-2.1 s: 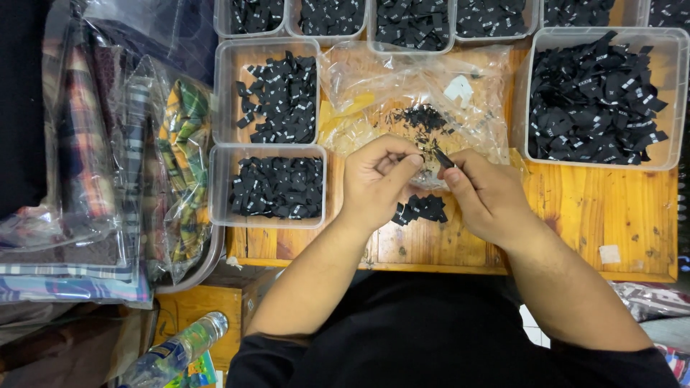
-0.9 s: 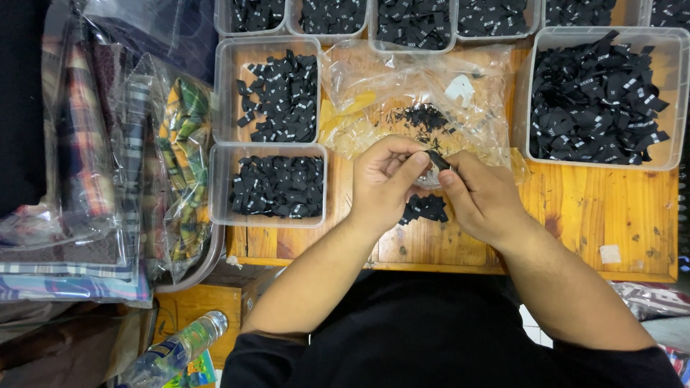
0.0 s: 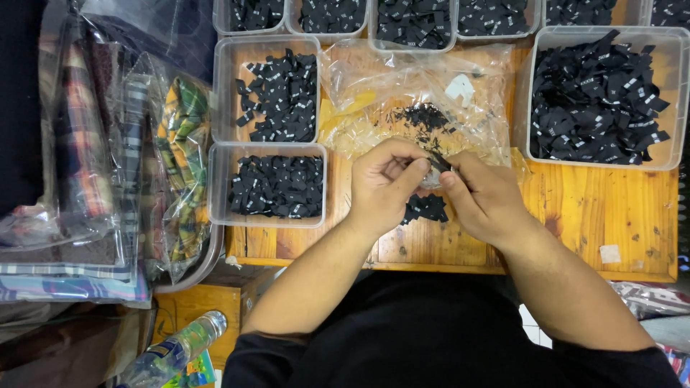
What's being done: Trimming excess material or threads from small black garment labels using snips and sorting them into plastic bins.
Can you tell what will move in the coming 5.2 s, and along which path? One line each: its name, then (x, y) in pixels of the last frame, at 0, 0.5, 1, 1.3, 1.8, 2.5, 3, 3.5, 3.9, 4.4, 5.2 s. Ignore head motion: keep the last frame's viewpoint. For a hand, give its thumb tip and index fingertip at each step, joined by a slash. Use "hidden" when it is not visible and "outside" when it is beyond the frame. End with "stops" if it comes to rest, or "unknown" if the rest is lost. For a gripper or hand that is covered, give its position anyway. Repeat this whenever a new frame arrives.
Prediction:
black thread snips: (441, 163) (437, 165) (438, 165) (442, 163) (462, 154) (476, 165) (501, 155) outside (444, 1) outside (486, 88)
small black garment label: (429, 160) (425, 159) (426, 159) (428, 158) (422, 137) (447, 158) (454, 153) hidden hidden hidden hidden
left hand: (430, 162)/(429, 156) (428, 161)/(428, 155) (428, 162)/(428, 156) (426, 161)/(426, 156) (398, 141)/(423, 132) (443, 161)/(448, 149) (441, 164)/(442, 153) (444, 172)/(451, 168) (443, 170)/(448, 172) (440, 170)/(441, 171) (412, 148)/(421, 140)
right hand: (449, 169)/(442, 177) (444, 171)/(443, 182) (444, 172)/(444, 183) (451, 167)/(444, 182) (465, 159)/(451, 168) (454, 163)/(457, 153) (466, 153)/(472, 156) (447, 8)/(458, 11) (432, 8)/(458, 22) outside (499, 99)/(493, 111)

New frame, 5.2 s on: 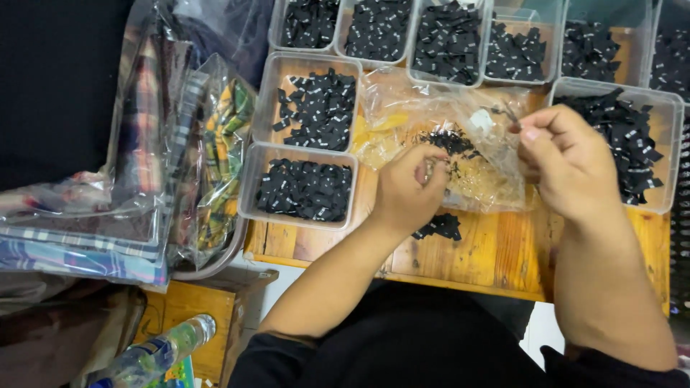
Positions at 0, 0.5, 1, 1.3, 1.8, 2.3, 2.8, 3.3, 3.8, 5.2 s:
black thread snips: (513, 120) (541, 124) (532, 159) (499, 182) (497, 188) (500, 168) (477, 170) (475, 172) (479, 167) (453, 168)
small black garment label: hidden hidden hidden hidden hidden hidden (451, 171) (457, 166) (447, 157) (436, 149)
left hand: (440, 165)/(448, 160) (452, 202)/(458, 202) (426, 229)/(442, 227) (404, 233)/(420, 214) (416, 222)/(437, 209) (436, 190)/(442, 191) (448, 181)/(447, 179) (454, 168)/(459, 158) (440, 162)/(442, 157) (429, 151)/(433, 146)
right hand: (525, 130)/(517, 140) (545, 132)/(548, 123) (528, 166)/(529, 147) (493, 188)/(494, 163) (492, 196)/(492, 171) (479, 175)/(484, 157) (465, 171)/(465, 162) (464, 167)/(457, 166) (464, 167)/(458, 164) (463, 172)/(447, 186)

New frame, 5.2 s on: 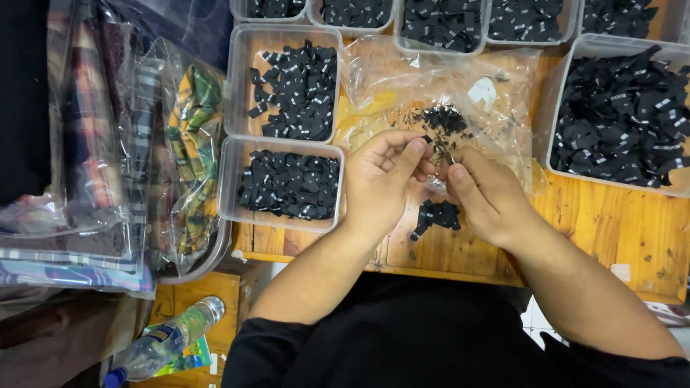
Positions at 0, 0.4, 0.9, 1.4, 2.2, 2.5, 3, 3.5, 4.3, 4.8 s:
black thread snips: (448, 157) (443, 156) (439, 157) (443, 159) (441, 158) (440, 154) (436, 150) (434, 148) (475, 158) (465, 151)
small black garment label: (427, 139) (430, 142) (430, 147) (432, 149) (430, 149) (431, 146) (426, 141) (426, 140) (440, 149) (442, 154)
left hand: (418, 142)/(424, 135) (423, 145)/(429, 142) (426, 155)/(432, 148) (429, 156)/(435, 151) (427, 153)/(433, 150) (426, 152)/(432, 149) (420, 144)/(426, 143) (419, 144)/(426, 143) (440, 158)/(443, 145) (441, 166)/(449, 145)
right hand: (459, 162)/(441, 177) (451, 164)/(445, 174) (446, 165)/(443, 175) (447, 167)/(445, 177) (447, 165)/(445, 178) (447, 162)/(442, 177) (446, 159)/(444, 177) (442, 159)/(442, 176) (451, 165)/(457, 162) (453, 161)/(451, 144)

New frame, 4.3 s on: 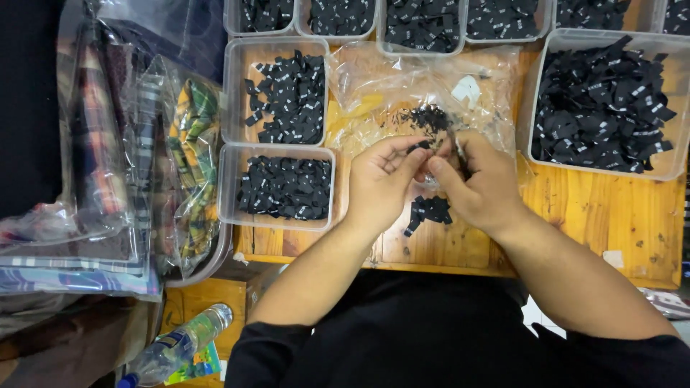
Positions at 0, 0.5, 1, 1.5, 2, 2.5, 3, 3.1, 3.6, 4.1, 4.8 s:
black thread snips: (458, 151) (450, 146) (455, 152) (461, 147) (466, 146) (474, 143) (466, 142) (467, 142) (467, 141) (428, 151) (425, 155)
small black garment label: (424, 144) (428, 149) (432, 151) (421, 147) (434, 155) (436, 153) (434, 154) (435, 155) (437, 155) (410, 142) (412, 146)
left hand: (424, 153)/(427, 140) (427, 161)/(433, 140) (425, 158)/(433, 145) (419, 153)/(419, 144) (434, 160)/(435, 158) (432, 162)/(434, 147) (429, 159)/(433, 147) (437, 159)/(439, 147) (430, 160)/(436, 150) (402, 146)/(406, 139) (407, 152)/(411, 145)
right hand: (436, 159)/(442, 156) (439, 155)/(436, 140) (440, 151)/(439, 153) (439, 155)/(435, 148) (446, 153)/(441, 147) (448, 150)/(446, 147) (445, 156)/(440, 150) (445, 156)/(443, 148) (448, 152)/(443, 149) (443, 157)/(427, 166) (428, 166)/(424, 171)

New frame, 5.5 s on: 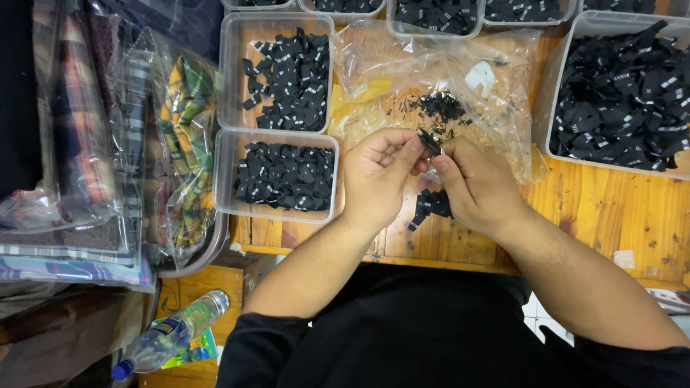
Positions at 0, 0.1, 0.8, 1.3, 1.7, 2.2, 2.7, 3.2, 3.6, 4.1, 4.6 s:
black thread snips: (431, 144) (431, 143) (433, 141) (450, 130) (458, 128) (457, 133) (460, 137) (443, 151) (455, 150) (475, 151) (468, 155)
left hand: (418, 142)/(422, 139) (417, 141)/(422, 139) (417, 135)/(421, 134) (394, 128)/(420, 123) (386, 130)/(425, 122) (388, 133)/(427, 123) (423, 140)/(426, 124) outside (367, 15)/outside (426, 227)/(422, 208) (430, 229)/(423, 218)
right hand: (441, 157)/(437, 165) (441, 157)/(437, 165) (443, 150)/(437, 162) (466, 137)/(449, 159) (474, 138)/(453, 157) (473, 140)/(450, 156) (475, 146)/(455, 156) (450, 164)/(440, 164) (458, 168)/(453, 157) (462, 163)/(471, 132) (453, 162)/(462, 139)

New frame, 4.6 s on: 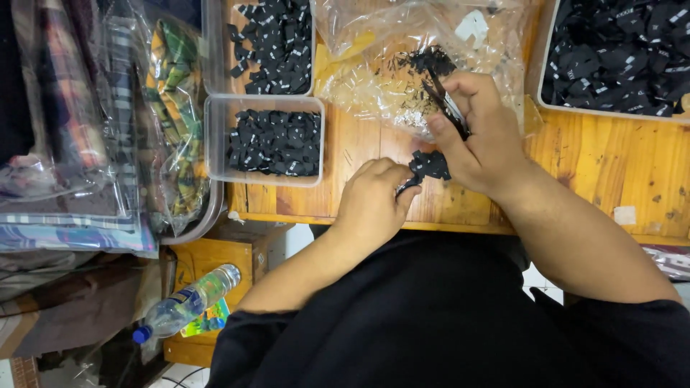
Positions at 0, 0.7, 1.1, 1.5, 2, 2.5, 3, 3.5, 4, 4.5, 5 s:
black thread snips: (447, 106) (490, 79) (499, 81) (473, 76) (445, 97) (439, 106) (439, 119) (442, 119) (440, 120) stops
small black garment label: hidden (420, 180) (433, 82) (417, 82) (405, 84) (411, 92) (413, 95) (415, 101) stops
left hand: (417, 190)/(410, 178) (418, 175)/(411, 170) (434, 86)/(428, 79) (420, 93)/(415, 64) (404, 90)/(389, 61) (406, 99)/(391, 66) (408, 100)/(385, 58) (409, 106)/(384, 59) (412, 109)/(384, 63) stops
right hand: (433, 114)/(441, 89) (483, 96)/(479, 76) (506, 95)/(494, 71) (494, 86)/(458, 78) (456, 101)/(436, 110) (445, 102)/(426, 107) (443, 120)/(433, 125) (440, 123)/(437, 124) stops

